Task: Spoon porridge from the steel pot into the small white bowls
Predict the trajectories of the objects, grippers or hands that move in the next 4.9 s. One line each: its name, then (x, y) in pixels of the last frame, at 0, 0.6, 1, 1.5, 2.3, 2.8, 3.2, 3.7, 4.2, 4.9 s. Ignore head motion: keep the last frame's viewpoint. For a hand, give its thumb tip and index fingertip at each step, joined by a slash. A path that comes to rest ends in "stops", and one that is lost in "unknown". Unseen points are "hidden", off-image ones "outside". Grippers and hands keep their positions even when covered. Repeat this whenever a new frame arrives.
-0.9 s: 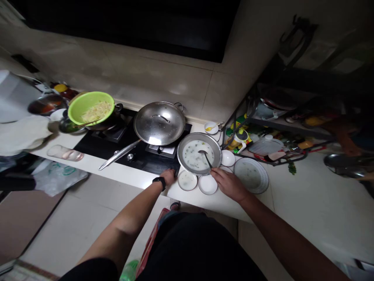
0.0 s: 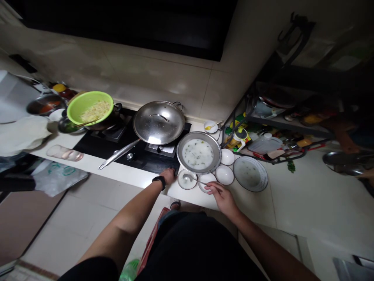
long-handled steel spoon: (195, 180) (202, 175) (210, 157) (206, 156) (197, 180) (201, 180) (211, 164) (206, 151) (196, 175) (199, 180)
right hand: (211, 186)/(207, 186) (224, 174)/(222, 175) (227, 159)/(223, 159) (215, 174)/(207, 170) (211, 182)/(207, 182) (221, 177)/(218, 178) (230, 163)/(229, 164) (215, 171)/(207, 166) (214, 190)/(206, 186) (214, 177)/(212, 179)

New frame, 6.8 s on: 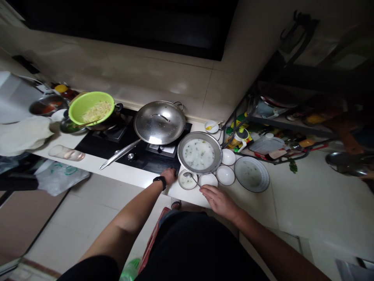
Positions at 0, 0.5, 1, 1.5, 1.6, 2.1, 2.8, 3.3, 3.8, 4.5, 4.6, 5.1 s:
long-handled steel spoon: (193, 180) (201, 181) (209, 168) (210, 151) (209, 150) (196, 175) (201, 182) (207, 167) (206, 154) (193, 179) (194, 180) (204, 176)
right hand: (206, 194)/(198, 191) (217, 177)/(213, 179) (229, 166)/(226, 167) (219, 170)/(211, 165) (218, 172)/(210, 166) (213, 193)/(204, 187) (217, 179)/(214, 181) (228, 165)/(226, 167) (215, 173)/(208, 169) (206, 196)/(198, 193) (208, 189)/(202, 187) (225, 175)/(223, 176)

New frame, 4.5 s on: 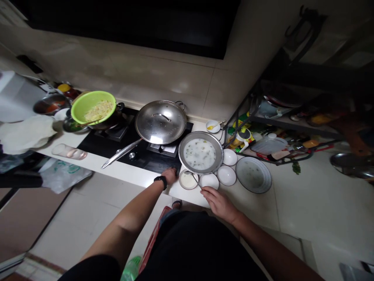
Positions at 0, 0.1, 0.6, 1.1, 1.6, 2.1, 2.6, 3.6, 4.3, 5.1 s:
long-handled steel spoon: (195, 179) (195, 180) (206, 176) (211, 156) (202, 170) (197, 179) (203, 180) (206, 161) (199, 183) (213, 155)
right hand: (207, 196)/(200, 193) (209, 190)/(204, 188) (227, 176)/(224, 176) (224, 162)/(219, 161) (216, 187)/(207, 182) (209, 185)/(205, 184) (223, 178)/(221, 179) (219, 183)/(211, 177) (215, 183)/(211, 183) (227, 160)/(223, 159)

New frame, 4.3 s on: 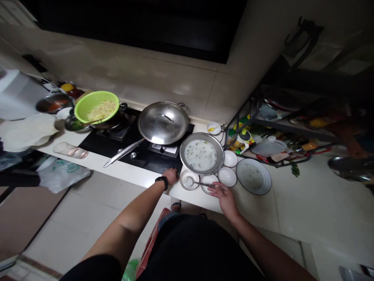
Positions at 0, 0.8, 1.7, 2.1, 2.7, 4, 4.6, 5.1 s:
long-handled steel spoon: (200, 183) (215, 156) (195, 180) (198, 183) (211, 167) (198, 181) (211, 165) (212, 153)
right hand: (216, 183)/(212, 184) (228, 161)/(224, 160) (208, 197)/(199, 194) (213, 185)/(209, 185) (231, 167)/(229, 168) (211, 190)/(205, 189) (229, 167)/(227, 167) (220, 174)/(212, 169)

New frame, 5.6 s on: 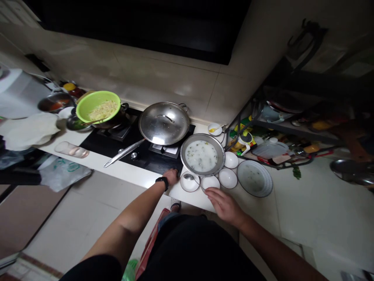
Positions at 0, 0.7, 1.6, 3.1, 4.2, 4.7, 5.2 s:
long-handled steel spoon: (196, 181) (200, 183) (211, 156) (213, 152) (200, 184) (216, 155) (209, 158)
right hand: (212, 198)/(202, 193) (218, 181)/(215, 183) (220, 176)/(212, 171) (223, 171)/(216, 166) (217, 183)/(214, 185) (229, 164)/(225, 162) (219, 177)/(210, 172)

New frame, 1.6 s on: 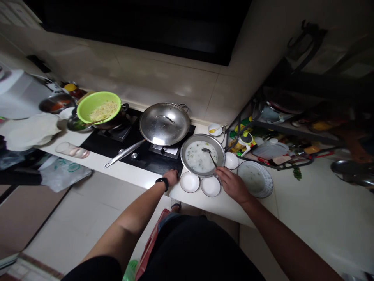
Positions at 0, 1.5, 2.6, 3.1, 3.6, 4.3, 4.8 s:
long-handled steel spoon: (211, 156) (213, 153) (201, 185) (216, 155) (209, 158) (271, 183) (272, 188)
right hand: (221, 177)/(212, 171) (224, 172)/(216, 167) (217, 184)/(214, 185) (230, 165)/(225, 163) (219, 177)/(211, 172) (292, 192)/(285, 191) (303, 201)/(299, 203)

